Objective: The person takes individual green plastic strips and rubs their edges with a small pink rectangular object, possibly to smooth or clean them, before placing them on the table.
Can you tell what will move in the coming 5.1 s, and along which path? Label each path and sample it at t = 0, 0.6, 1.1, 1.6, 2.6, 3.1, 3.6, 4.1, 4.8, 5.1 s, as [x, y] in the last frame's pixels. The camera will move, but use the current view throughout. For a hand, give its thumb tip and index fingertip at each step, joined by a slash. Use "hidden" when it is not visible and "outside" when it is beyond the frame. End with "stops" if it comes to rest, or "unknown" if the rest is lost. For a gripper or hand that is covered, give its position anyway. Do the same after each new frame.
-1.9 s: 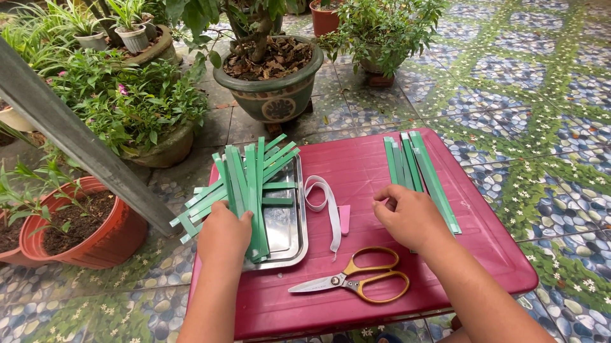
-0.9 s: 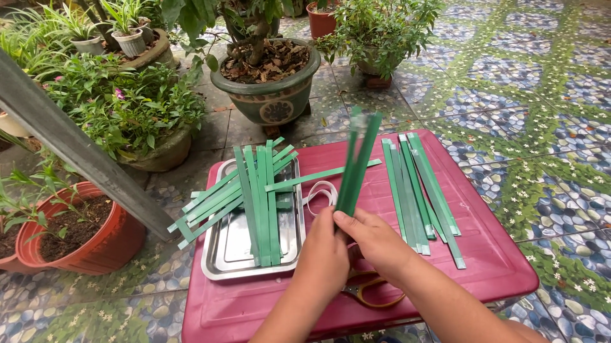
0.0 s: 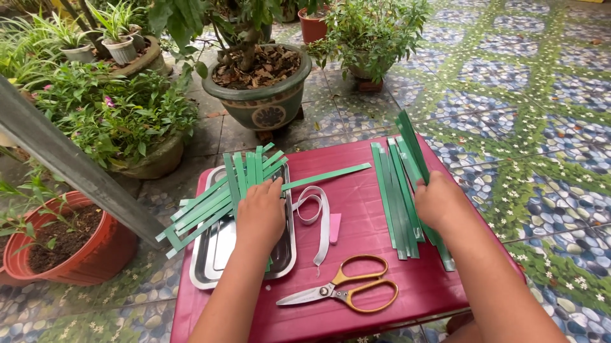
green plastic strip: [315, 178] [301, 179] [354, 185] [415, 184] hidden hidden hidden hidden hidden hidden
bunch of green strips: [248, 186] [248, 186] [248, 186] [249, 206] [365, 214] [410, 188] hidden hidden hidden hidden
bunch of green strips: [216, 205] [216, 205] [216, 205] [216, 205] [216, 205] [216, 205] [230, 192] [241, 196] [248, 206] [250, 211]
left hand: [281, 202]/[279, 181] [271, 197]/[276, 192] [343, 240]/[351, 248] [273, 230]/[234, 224] [359, 251]/[352, 247] [257, 208]/[249, 198] [235, 216]/[221, 191] [231, 217]/[232, 201] [244, 218]/[234, 201] [241, 225]/[237, 210]
right hand: [419, 185]/[427, 187] [409, 191]/[418, 176] [342, 206]/[343, 219] [395, 200]/[410, 195] [354, 204]/[359, 222] [392, 193]/[408, 188] [388, 192]/[404, 181] [385, 195]/[397, 184] stops

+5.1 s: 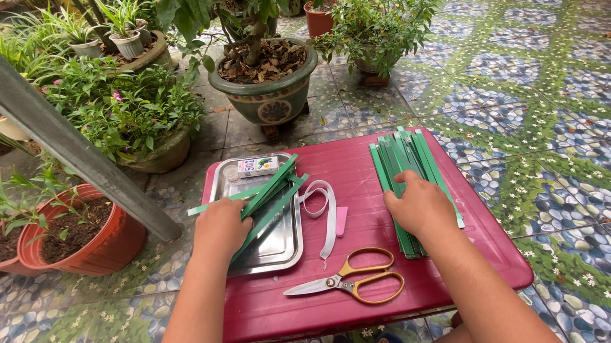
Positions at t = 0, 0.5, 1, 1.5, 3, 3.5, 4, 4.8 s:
steel tray: [253, 214] [253, 214] [253, 214] [253, 214] [253, 214] [253, 214] [252, 214] [248, 231]
bunch of green strips: [258, 207] [259, 207] [256, 206] [303, 210] [353, 226] [422, 191] hidden hidden
left hand: [248, 221]/[244, 207] [248, 222]/[245, 209] [240, 217]/[242, 201] [309, 218]/[307, 208] [356, 239]/[358, 218] [302, 231]/[291, 220] [269, 254]/[256, 253] [337, 310]/[334, 277]
right hand: [390, 193]/[400, 183] [390, 194]/[398, 185] [389, 193]/[396, 186] [342, 209]/[339, 213] [342, 211]/[347, 231] [417, 188]/[422, 192] [370, 211]/[375, 200] [357, 221]/[355, 224]

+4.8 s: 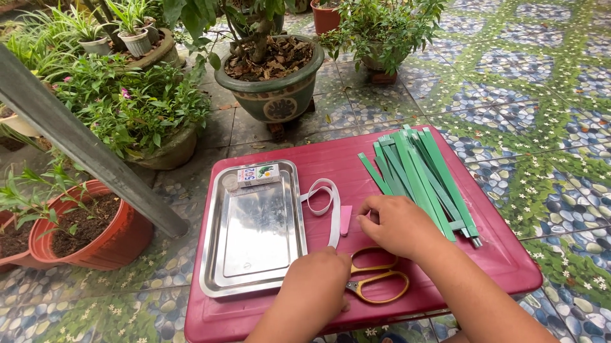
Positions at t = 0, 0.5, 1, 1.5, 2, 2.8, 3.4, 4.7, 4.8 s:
gold-handled scissors: [355, 279] [352, 293] [241, 201] [254, 200] [248, 203] [248, 203] [240, 188] [235, 178] [235, 178]
small pink rectangular block: [346, 219] [346, 219] [346, 219] [346, 219] [346, 211] [261, 265] [250, 244] [238, 231] [238, 231]
curled white strap: [328, 203] [328, 203] [328, 203] [328, 203] [328, 190] [267, 235] [252, 219] [243, 200] [243, 200]
steel tray: [254, 227] [254, 227] [254, 227] [254, 227] [254, 227] [254, 227] [243, 211] [238, 196] [238, 196]
pile of green plastic strips: [420, 183] [420, 183] [420, 183] [420, 183] [420, 183] [420, 183] [420, 183] [410, 191] [405, 193]
left hand: [343, 307]/[340, 275] [332, 301]/[333, 293] [225, 219]/[229, 209] [242, 208]/[250, 195] [349, 219]/[334, 206] [266, 274]/[263, 244] [257, 269]/[256, 262] [303, 237]/[309, 236] [300, 242]/[305, 241]
right hand: [363, 218]/[361, 221] [368, 213]/[368, 216] [370, 208]/[370, 209] [369, 210]/[369, 210] [369, 209]/[368, 209] [370, 209]/[370, 213] [370, 208]/[371, 211] [377, 212]/[430, 182] [384, 212]/[419, 188]

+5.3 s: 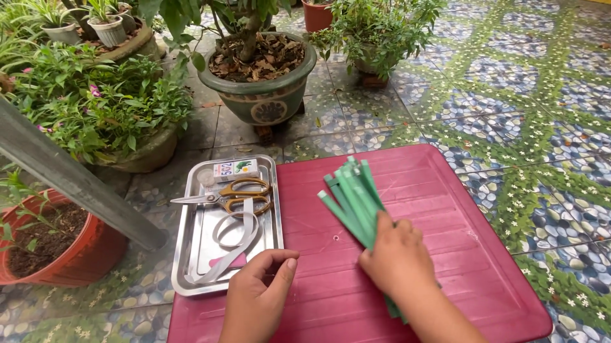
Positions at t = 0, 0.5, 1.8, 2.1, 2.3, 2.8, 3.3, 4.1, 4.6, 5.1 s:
small pink rectangular block: [228, 261] [228, 261] [234, 255] [236, 254] [257, 246] [286, 249] [289, 251] [279, 245] [311, 279] [306, 289]
pile of green plastic strips: [372, 229] [323, 259] [310, 272] stops
green plastic strip: hidden hidden hidden [345, 243] [360, 250] [361, 247] [362, 244] [319, 263] [335, 279] [338, 267]
left hand: [291, 263]/[298, 260] [292, 262]/[300, 260] [238, 258]/[232, 242] [244, 249]/[233, 246] [266, 242]/[257, 239] [295, 251]/[286, 242] [299, 252]/[291, 245] [298, 248]/[307, 235] [340, 280]/[305, 287] [328, 294]/[306, 299]
right hand: [368, 253]/[383, 219] [315, 294]/[340, 248] [350, 255]/[347, 237] [345, 261]/[352, 238] [363, 261]/[363, 236] [365, 258]/[367, 242] [365, 256]/[368, 242] [332, 276]/[324, 271] [332, 251]/[345, 261] [357, 222]/[366, 231]

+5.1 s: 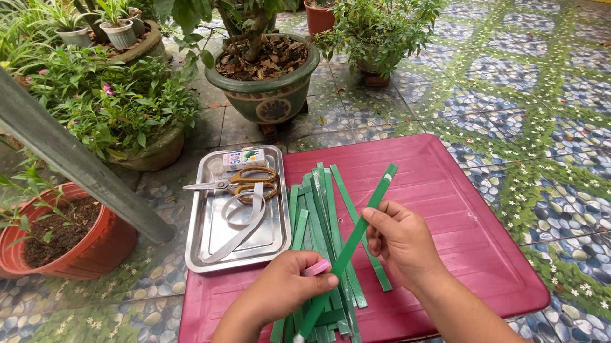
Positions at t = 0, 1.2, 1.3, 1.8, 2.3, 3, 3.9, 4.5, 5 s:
small pink rectangular block: [317, 268] [299, 263] [298, 263] [298, 252] [296, 250] [298, 245] [307, 242] [326, 249] [333, 226]
green plastic strip: [346, 254] [333, 252] [332, 252] [327, 246] [327, 244] [318, 243] [297, 258] [281, 268] [294, 250]
left hand: [336, 280]/[315, 284] [317, 275]/[299, 277] [315, 275]/[301, 276] [314, 260]/[290, 268] [312, 258]/[291, 265] [307, 247]/[298, 259] [317, 249]/[312, 255] [314, 257]/[317, 254] [308, 239]/[314, 236]
right hand: [364, 212]/[373, 220] [387, 192]/[397, 198] [388, 192]/[396, 197] [373, 199]/[383, 209] [388, 190]/[398, 200] [369, 204]/[376, 213] [354, 218]/[361, 229] [322, 253]/[328, 248] [340, 236]/[338, 236]

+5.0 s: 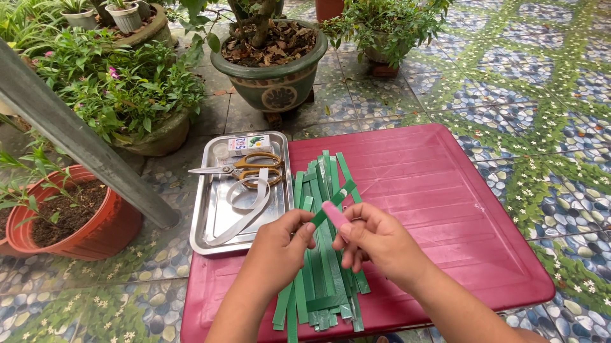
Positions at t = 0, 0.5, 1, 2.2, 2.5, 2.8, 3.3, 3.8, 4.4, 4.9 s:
small pink rectangular block: [336, 215] [334, 214] [375, 186] [345, 201] [331, 229] [394, 176] [411, 169] [351, 210] [391, 175] [380, 184]
left hand: [310, 227]/[317, 224] [310, 226]/[320, 235] [310, 229]/[319, 248] [312, 233]/[318, 253] [318, 231]/[321, 252] [311, 230]/[318, 253] [305, 226]/[325, 248] [305, 221]/[319, 226] [312, 224]/[318, 236] [313, 226]/[319, 238]
right hand: [342, 225]/[341, 226] [336, 219]/[339, 231] [376, 194]/[374, 207] [349, 208]/[351, 223] [336, 236]/[332, 244] [397, 186]/[392, 198] [413, 180]/[406, 187] [360, 217]/[362, 230] [391, 183]/[389, 205] [378, 201]/[374, 212]

